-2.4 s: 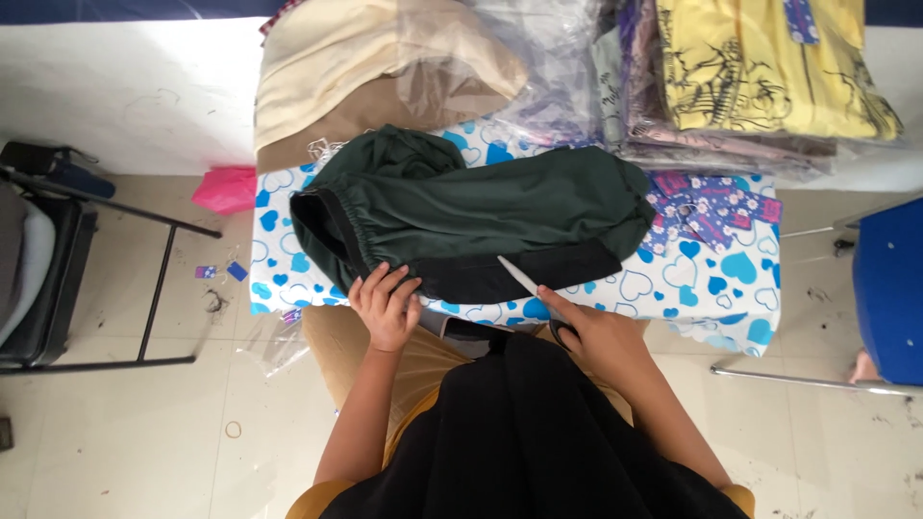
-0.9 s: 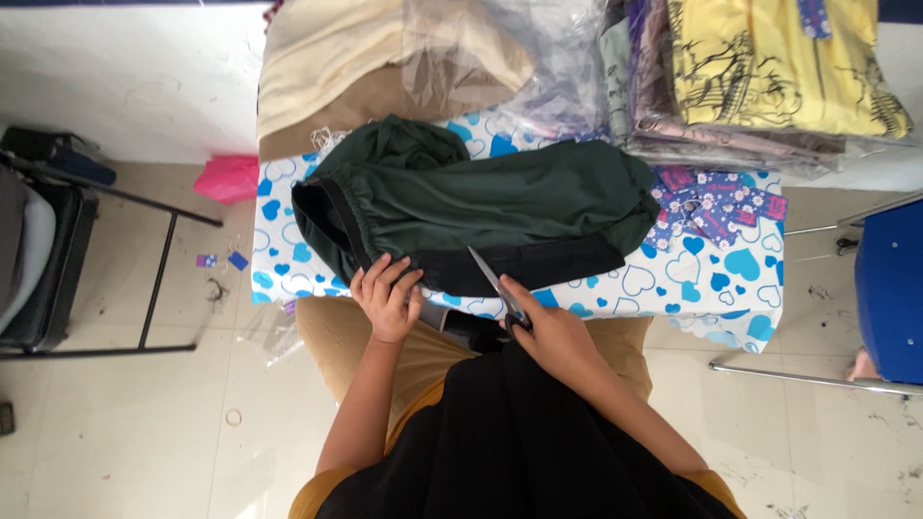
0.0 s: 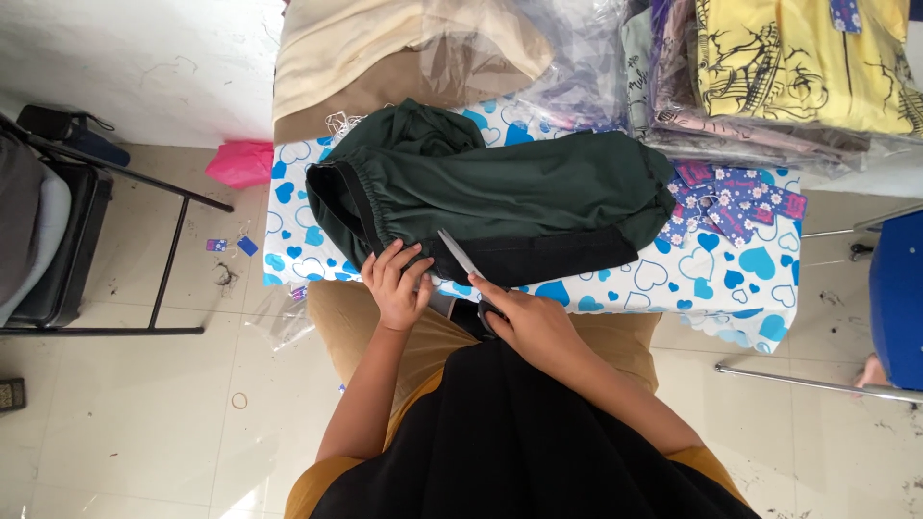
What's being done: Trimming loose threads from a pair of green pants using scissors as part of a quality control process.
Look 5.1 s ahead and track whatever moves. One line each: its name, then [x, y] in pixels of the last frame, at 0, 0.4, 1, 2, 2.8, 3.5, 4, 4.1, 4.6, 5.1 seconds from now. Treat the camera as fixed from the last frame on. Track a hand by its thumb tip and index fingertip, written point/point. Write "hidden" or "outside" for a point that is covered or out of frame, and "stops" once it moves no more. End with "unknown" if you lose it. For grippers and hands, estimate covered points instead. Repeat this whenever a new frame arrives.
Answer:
dark green pants with black panel: [482, 198] [479, 195] [484, 196] [463, 201] [463, 200] [477, 197] [460, 197] [466, 195] [462, 195] [459, 195]
black-handled scissors: [475, 274] [478, 284] [587, 247] [630, 234] [653, 251] [647, 268] [645, 288] [643, 280] [640, 277] [621, 275]
left hand: [427, 271]/[432, 260] [428, 273]/[424, 258] [454, 260]/[462, 252] [486, 265]/[500, 242] [548, 253]/[532, 236] [593, 225]/[595, 235] [593, 234]/[607, 230] [600, 223]/[622, 222] [586, 222]/[615, 225] [572, 219]/[614, 237]
right hand: [491, 319]/[471, 274] [499, 327]/[476, 283] [608, 275]/[607, 242] [629, 268]/[632, 224] [643, 288]/[651, 241] [641, 311]/[651, 264] [641, 329]/[658, 287] [641, 324]/[659, 280] [651, 319]/[647, 283] [636, 315]/[629, 280]

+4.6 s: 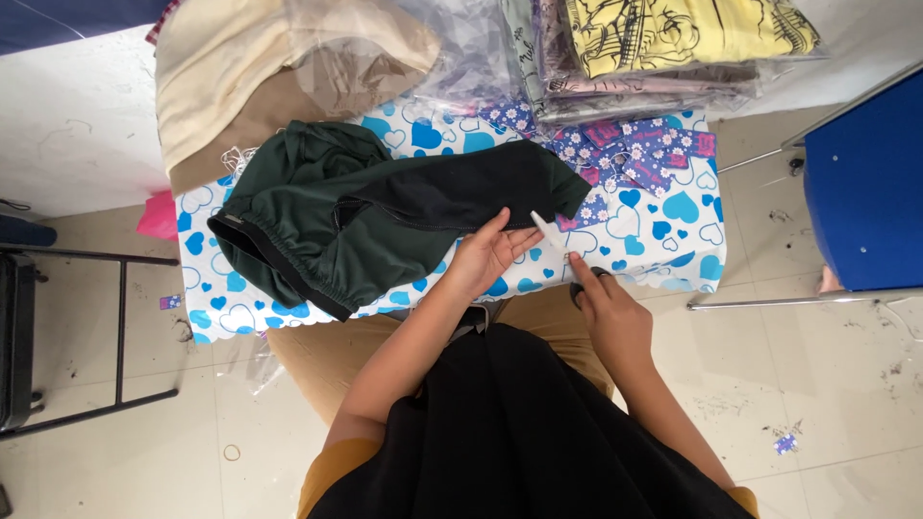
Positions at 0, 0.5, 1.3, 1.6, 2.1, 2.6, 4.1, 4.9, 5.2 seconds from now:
black-handled scissors: [565, 252] [547, 254] [555, 249] [513, 263] [505, 260] [514, 254] [490, 253] [502, 246] [518, 244]
left hand: [504, 209]/[534, 205] [491, 208]/[537, 216] [463, 213]/[507, 216] [448, 215]/[486, 218] [452, 225]/[487, 228] [446, 222]/[485, 220] [437, 225]/[468, 213] [430, 223]/[468, 206] [431, 223]/[461, 201]
right hand: [585, 290]/[571, 257] [571, 289]/[554, 257] [568, 290]/[560, 249] [533, 299]/[520, 261] [526, 299]/[512, 260] [534, 298]/[520, 256] [511, 290]/[497, 253] [524, 286]/[510, 249] [530, 286]/[528, 247]

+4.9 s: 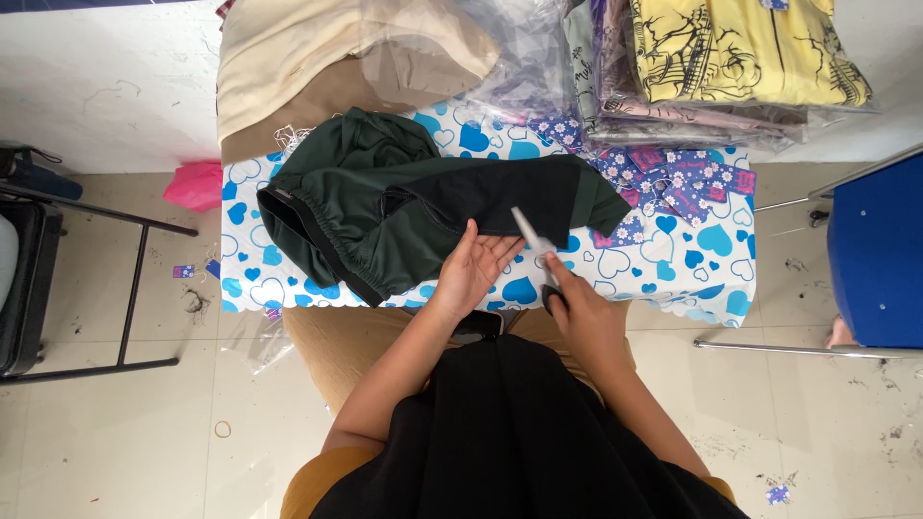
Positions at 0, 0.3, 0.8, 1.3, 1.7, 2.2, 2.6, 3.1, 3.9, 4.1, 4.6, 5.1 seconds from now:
black-handled scissors: [539, 252] [556, 253] [523, 266] [537, 236] [538, 245] [533, 244] [530, 241] [533, 242] [553, 241] stops
left hand: [470, 222]/[508, 210] [470, 222]/[501, 205] [468, 223]/[504, 220] [496, 237]/[520, 226] [502, 252]/[519, 260] [503, 252]/[514, 265] [517, 259]/[525, 269] [522, 279]/[523, 244] [454, 276]/[436, 259] [449, 247]/[442, 231] [452, 254]/[447, 256] [452, 220]/[452, 207]
right hand: [555, 295]/[549, 256] [562, 295]/[567, 256] [542, 303]/[528, 264] [523, 281]/[537, 237] [520, 288]/[542, 246] [524, 290]/[533, 247] [525, 287]/[536, 240] [527, 283]/[535, 243] [536, 263]/[550, 236] stops

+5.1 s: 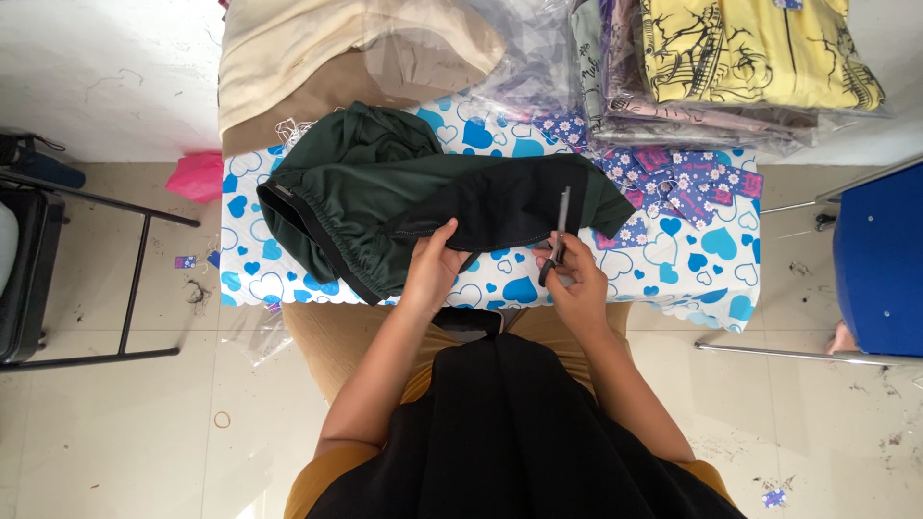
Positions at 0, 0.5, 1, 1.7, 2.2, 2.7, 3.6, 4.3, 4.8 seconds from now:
black-handled scissors: [558, 242] [510, 262] [472, 268] [467, 266] [454, 273] [456, 275] [501, 269] [510, 270] [532, 258]
left hand: [454, 217]/[454, 204] [429, 221]/[455, 211] [421, 240]/[464, 215] [478, 282]/[463, 218] [480, 298]/[472, 238] [489, 311]/[486, 252] [487, 301]/[484, 229] [454, 277]/[470, 238] [487, 266]/[479, 237]
right hand: [539, 263]/[555, 237] [519, 305]/[519, 264] [498, 303]/[485, 275] [491, 300]/[474, 262] [489, 302]/[462, 267] [488, 309]/[468, 267] [521, 305]/[508, 261] [523, 307]/[518, 262] [543, 301]/[543, 260]

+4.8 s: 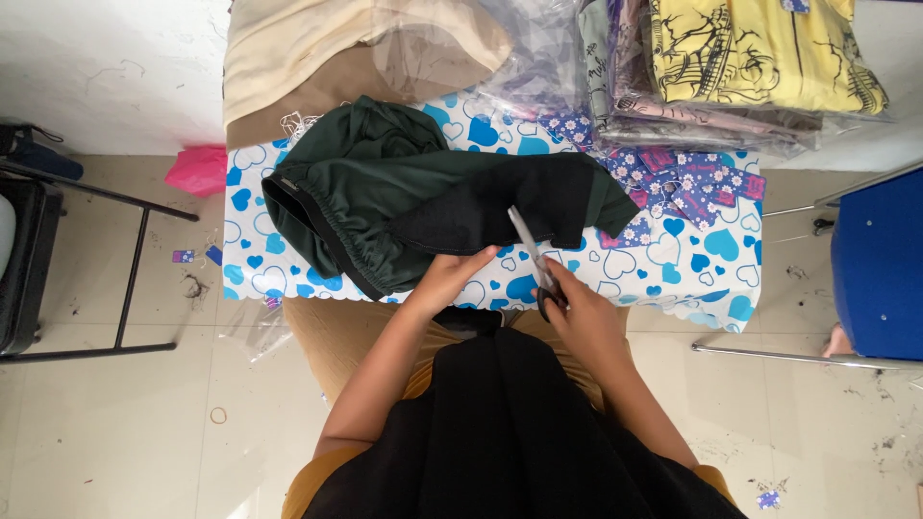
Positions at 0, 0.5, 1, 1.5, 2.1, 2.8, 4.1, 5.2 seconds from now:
black-handled scissors: [537, 258] [527, 264] [523, 267] [529, 258] [534, 264] [603, 236] [545, 240] [554, 276]
left hand: [491, 265]/[482, 236] [451, 223]/[488, 227] [449, 226]/[486, 229] [447, 219]/[487, 217] [443, 218]/[482, 213] [508, 344]/[507, 334] [489, 228]/[510, 203] [415, 197]/[414, 188]
right hand: [547, 301]/[548, 260] [541, 299]/[539, 260] [538, 303]/[535, 266] [540, 300]/[540, 260] [551, 308]/[546, 273] [599, 267]/[616, 252] [555, 280]/[557, 233] [550, 304]/[555, 267]

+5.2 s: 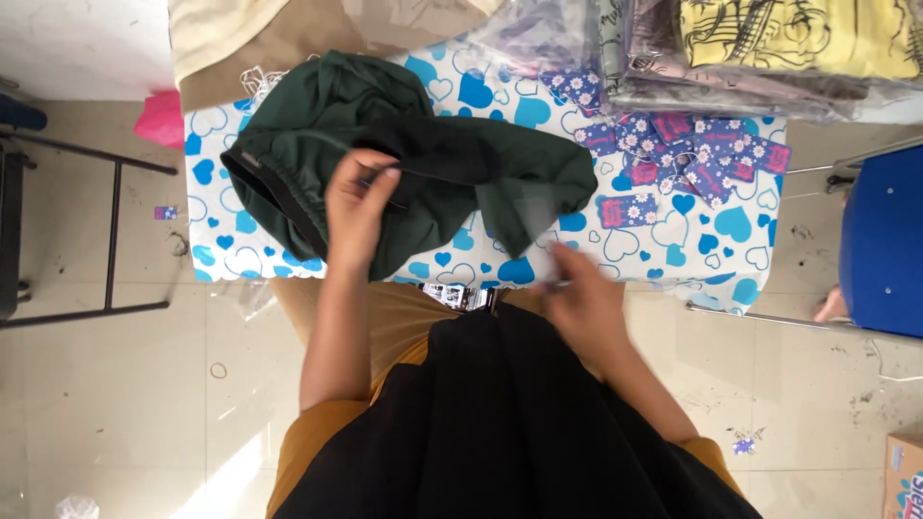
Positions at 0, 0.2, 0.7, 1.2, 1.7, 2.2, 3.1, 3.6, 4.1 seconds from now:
black-handled scissors: [548, 257] [509, 240] [498, 256] [508, 237] [512, 240] [522, 263] [558, 284] [623, 267] [599, 276]
left hand: [394, 168]/[391, 158] [405, 171]/[404, 163] [370, 160]/[384, 158] [367, 158]/[380, 158] [370, 159]/[381, 162] [371, 158]/[382, 162] [372, 158]/[384, 159] [531, 266]/[534, 239] [490, 259]/[494, 252]
right hand: [542, 287]/[550, 247] [514, 270]/[517, 225] [498, 295]/[499, 253] [505, 274]/[511, 240] [516, 276]/[515, 241] [540, 303]/[535, 267] [574, 326]/[568, 279] [627, 306]/[635, 254] [613, 317]/[610, 274]

